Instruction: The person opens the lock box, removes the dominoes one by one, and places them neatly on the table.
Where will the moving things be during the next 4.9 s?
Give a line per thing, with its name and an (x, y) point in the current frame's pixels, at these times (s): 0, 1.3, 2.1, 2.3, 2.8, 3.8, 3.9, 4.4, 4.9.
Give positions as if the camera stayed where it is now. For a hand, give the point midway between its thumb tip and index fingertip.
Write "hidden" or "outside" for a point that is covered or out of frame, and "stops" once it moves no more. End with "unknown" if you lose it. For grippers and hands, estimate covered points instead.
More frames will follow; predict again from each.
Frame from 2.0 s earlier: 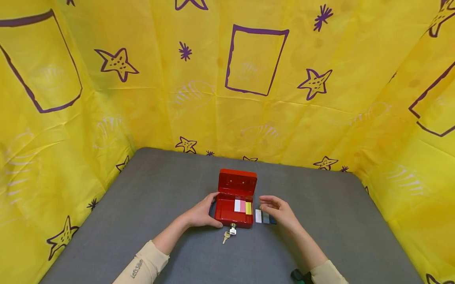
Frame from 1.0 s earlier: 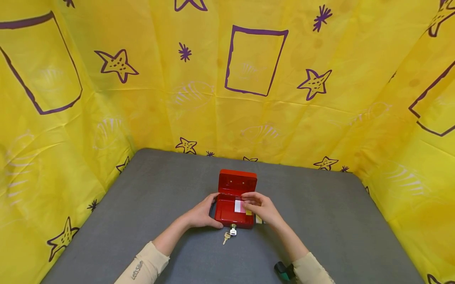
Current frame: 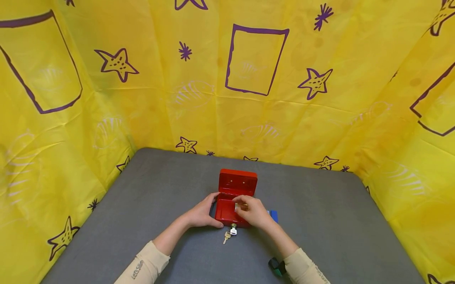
white domino: (237, 207) (233, 210) (228, 212) stops
right hand: (232, 208) (225, 213) (221, 214) stops

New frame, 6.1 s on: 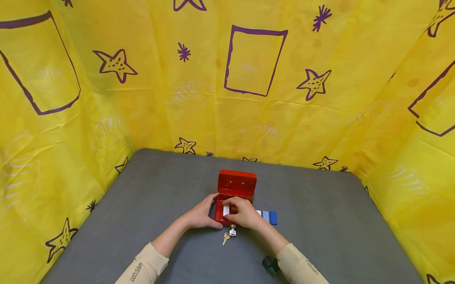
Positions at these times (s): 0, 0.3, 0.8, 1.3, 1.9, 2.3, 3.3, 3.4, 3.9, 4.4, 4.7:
white domino: (226, 210) (227, 210) (229, 209) (234, 206) (241, 206) (246, 207) (260, 208) (262, 209) (270, 211) (279, 213) (281, 215)
right hand: (221, 212) (221, 212) (224, 210) (231, 207) (239, 207) (244, 208) (258, 210) (260, 210) (268, 212) (276, 215) (278, 217)

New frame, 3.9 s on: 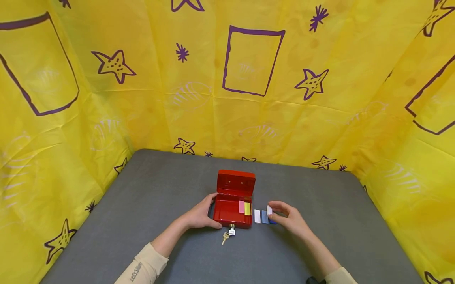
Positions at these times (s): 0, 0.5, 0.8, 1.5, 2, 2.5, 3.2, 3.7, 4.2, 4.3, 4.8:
white domino: (269, 211) (277, 213) (280, 214) (282, 216) stops
right hand: (267, 212) (275, 214) (277, 216) (279, 217) (278, 220) (277, 220) (278, 215) (275, 212) (270, 211) (269, 211) (262, 208)

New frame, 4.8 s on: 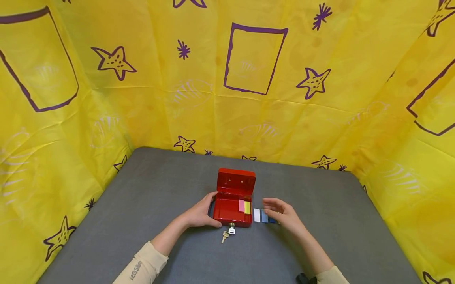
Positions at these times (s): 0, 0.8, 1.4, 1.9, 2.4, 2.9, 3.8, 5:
pink domino: (242, 205) (242, 205) (242, 205) (242, 205) (242, 205) (240, 206) (234, 209) (229, 211)
right hand: (262, 207) (251, 203) (242, 203) (235, 206) (233, 208) (232, 208) (225, 213) (220, 212)

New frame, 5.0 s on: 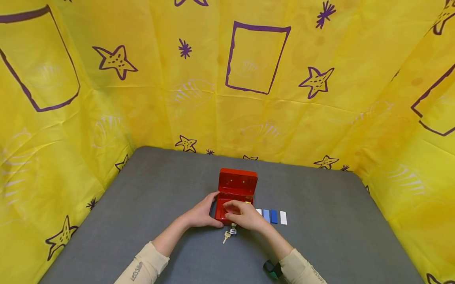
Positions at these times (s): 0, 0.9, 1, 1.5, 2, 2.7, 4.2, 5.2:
pink domino: (231, 211) (229, 210) (229, 211) (230, 211) (230, 211) (231, 208) (240, 207) (261, 207)
right hand: (221, 213) (224, 211) (224, 211) (224, 213) (224, 213) (226, 208) (237, 208) (258, 208)

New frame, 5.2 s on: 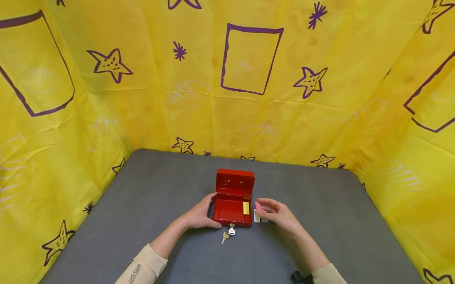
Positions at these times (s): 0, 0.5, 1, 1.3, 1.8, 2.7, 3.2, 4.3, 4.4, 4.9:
pink domino: (258, 207) (268, 209) (277, 211) (283, 212) (288, 215) (290, 218) stops
right hand: (256, 208) (266, 211) (275, 213) (280, 213) (286, 217) (286, 220) (287, 220) (287, 216) (287, 215) (284, 212)

